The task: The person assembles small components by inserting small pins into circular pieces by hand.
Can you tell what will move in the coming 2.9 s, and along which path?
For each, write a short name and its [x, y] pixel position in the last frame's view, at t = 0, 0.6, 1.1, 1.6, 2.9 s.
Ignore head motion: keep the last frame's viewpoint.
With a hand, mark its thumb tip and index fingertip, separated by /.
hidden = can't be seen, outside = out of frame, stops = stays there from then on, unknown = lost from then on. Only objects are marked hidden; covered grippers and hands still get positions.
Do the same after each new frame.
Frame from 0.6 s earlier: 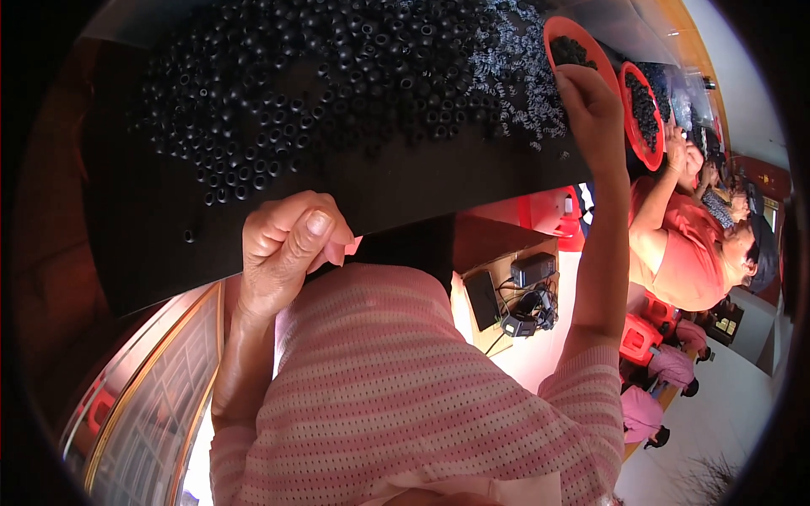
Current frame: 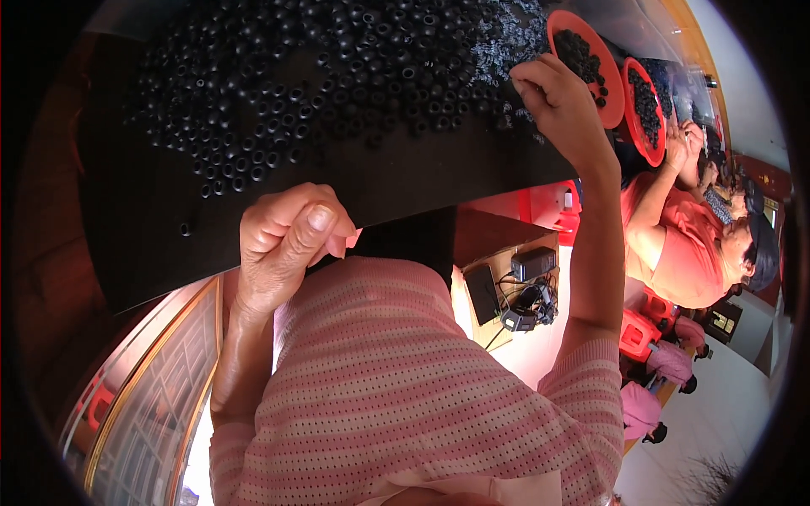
black circular plastic piece: hidden hidden [490, 102] [418, 158] [374, 189]
left hand: [327, 206]/[348, 235] [323, 206]/[345, 234] [328, 204]/[350, 230] [376, 147]/[406, 157] [345, 167]/[380, 174]
right hand: [527, 83]/[522, 74] [517, 96]/[513, 87] [497, 108]/[497, 95] [417, 170]/[419, 138] [378, 198]/[370, 174]

